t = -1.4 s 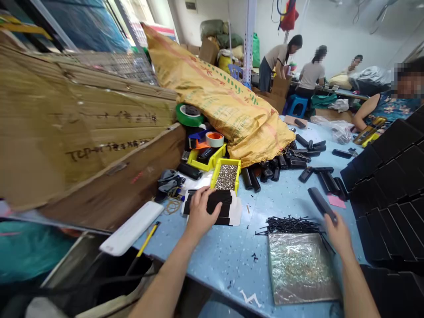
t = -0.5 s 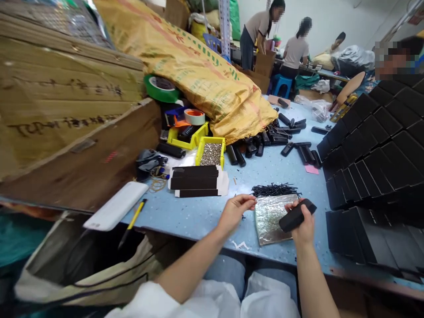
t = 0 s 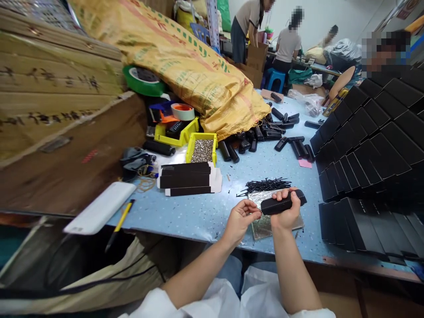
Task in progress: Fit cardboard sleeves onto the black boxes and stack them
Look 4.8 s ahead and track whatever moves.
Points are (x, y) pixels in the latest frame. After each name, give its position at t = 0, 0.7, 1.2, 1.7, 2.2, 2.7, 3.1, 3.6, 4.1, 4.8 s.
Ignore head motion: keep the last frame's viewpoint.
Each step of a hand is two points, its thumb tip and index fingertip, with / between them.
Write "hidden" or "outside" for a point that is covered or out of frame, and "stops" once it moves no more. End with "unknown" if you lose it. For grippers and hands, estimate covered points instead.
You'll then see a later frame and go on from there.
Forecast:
black oblong device: (283, 202) (298, 226) (310, 210) (302, 213) (302, 213) (302, 213) (302, 213) (303, 207) (270, 213) (249, 207)
black cardboard sleeve: (188, 178) (188, 178) (188, 178) (186, 182) (228, 229) (240, 232) (240, 235) (234, 216) (234, 211) (248, 211)
left hand: (263, 213)/(256, 207) (259, 198)/(263, 197) (198, 164)/(200, 159) (191, 194)/(193, 180) (229, 248)/(234, 223) (248, 251)/(244, 209) (252, 236)/(245, 200) (228, 196)/(231, 198) (230, 197)/(233, 201) (257, 218)/(249, 197)
right hand: (293, 193)/(291, 192) (292, 207)/(293, 207) (304, 195)/(312, 195) (301, 201)/(308, 196) (234, 226)/(232, 219) (248, 225)/(239, 213) (271, 228)/(263, 210) (305, 214)/(300, 199) (279, 221)/(288, 203) (290, 193)/(287, 194)

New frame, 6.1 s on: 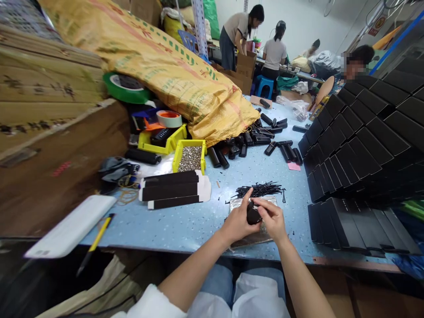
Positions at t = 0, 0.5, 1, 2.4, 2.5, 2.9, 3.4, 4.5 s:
black oblong device: hidden hidden hidden (252, 225) (246, 227) (259, 206) (263, 205) (276, 223)
black cardboard sleeve: (254, 213) (306, 237) hidden hidden hidden hidden hidden hidden
left hand: (258, 223)/(252, 189) (244, 230)/(241, 206) (194, 188)/(189, 180) (198, 160)/(200, 162) (209, 170)/(211, 171) (235, 212)/(234, 209) (235, 212)/(237, 210) (180, 204)/(180, 197)
right hand: (260, 210)/(253, 202) (301, 252)/(313, 224) unknown

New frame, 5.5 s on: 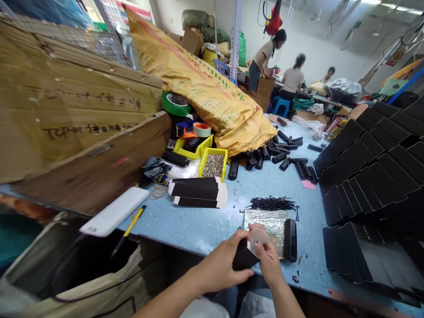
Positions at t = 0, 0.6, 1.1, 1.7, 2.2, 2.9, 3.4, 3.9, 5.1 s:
black oblong device: (290, 239) (291, 238) (278, 227) hidden hidden hidden hidden hidden hidden
black oblong device: (233, 169) (233, 169) (233, 169) (233, 169) (233, 169) (233, 169) (233, 169) (247, 176) (286, 229)
black cardboard sleeve: (246, 255) (234, 251) (253, 223) (271, 221) (273, 223) (282, 239) hidden hidden hidden
left hand: (249, 276)/(251, 238) (236, 231)/(234, 212) (244, 222)/(244, 219) (272, 233)/(270, 205) (274, 235)/(272, 217) (273, 233)/(262, 202) (219, 181)/(218, 177) unknown
right hand: (257, 245)/(247, 230) (297, 247)/(278, 235) (260, 243)/(281, 224) (303, 210)/(302, 210) (282, 217)/(279, 206) (272, 253)/(293, 221) (307, 209)/(308, 201) (244, 182)/(247, 177) (282, 220)/(281, 223)

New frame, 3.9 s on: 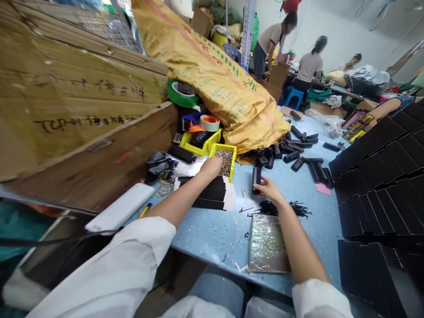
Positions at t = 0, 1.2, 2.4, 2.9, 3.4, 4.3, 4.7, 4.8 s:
black oblong device: (256, 178) (303, 249) (306, 254) (306, 254) (306, 254) (306, 254) (323, 264) (310, 274)
black cardboard sleeve: hidden (205, 193) (210, 203) (193, 229) (243, 269) (265, 270) (245, 245) (248, 240)
black cardboard sleeve: hidden hidden (208, 295) (224, 207) (205, 224) stops
right hand: (254, 186)/(256, 179) (299, 241)/(297, 243) (205, 280)/(202, 247) (226, 214)/(230, 202) (255, 272)/(258, 273) (273, 275)/(268, 250) (313, 266)/(316, 254) (310, 278)/(323, 257)

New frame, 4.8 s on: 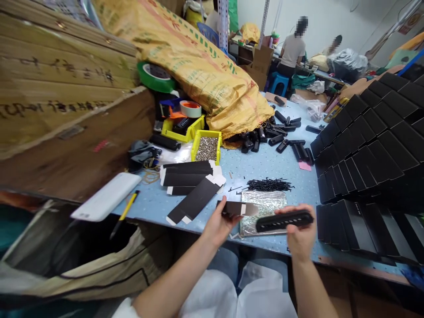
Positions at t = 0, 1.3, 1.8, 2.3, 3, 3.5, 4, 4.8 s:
black oblong device: hidden hidden hidden hidden (246, 144) (270, 212) (274, 220) (270, 206)
black cardboard sleeve: (235, 208) (224, 207) (232, 211) (374, 230) hidden hidden hidden hidden
black cardboard sleeve: (195, 199) (195, 199) (195, 199) (200, 194) (191, 181) (192, 185) stops
left hand: (227, 198)/(231, 199) (235, 216)/(227, 190) (241, 207)/(230, 185) (201, 197)/(191, 184) (200, 166)/(202, 161) (206, 151)/(207, 154) (235, 177)/(235, 179) (245, 212)/(239, 207)
right hand: (284, 222)/(295, 208) (229, 205)/(224, 196) (230, 225)/(246, 192) (352, 223)/(362, 208) (245, 148)/(251, 144) (274, 214)/(277, 207) (269, 222)/(270, 214) (283, 201)/(284, 202)

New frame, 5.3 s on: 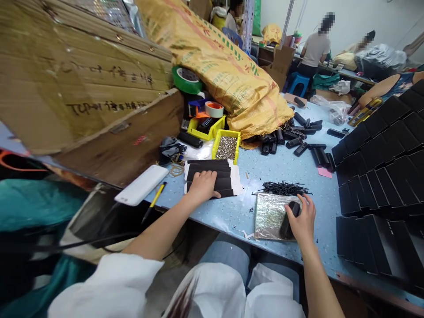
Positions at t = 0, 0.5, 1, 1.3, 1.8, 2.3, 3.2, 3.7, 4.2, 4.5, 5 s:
black oblong device: (290, 220) (293, 218) (293, 218) (293, 218) (270, 210) (246, 226) (256, 205) (228, 213) hidden hidden hidden
black cardboard sleeve: (212, 181) (246, 230) (258, 228) (246, 236) (239, 208) (218, 199) (226, 204) (225, 214) (241, 205) (245, 207) (277, 225)
left hand: (220, 193)/(217, 183) (247, 257)/(254, 216) (262, 242)/(256, 197) (255, 225)/(250, 195) (234, 199)/(239, 201) (213, 192)/(220, 191) (221, 199)/(227, 198) (233, 221)/(228, 201) (248, 219)/(243, 194) (251, 221)/(247, 195) (262, 217)/(253, 190)
right hand: (289, 207)/(297, 199) (254, 229)/(255, 229) (259, 228)/(252, 214) (278, 226)/(269, 209) (267, 220)/(282, 205) (243, 222)/(244, 203) (253, 209)/(260, 195) (257, 186)/(256, 187) (254, 204)/(253, 202) (249, 208)/(243, 197) (266, 246)/(289, 210)

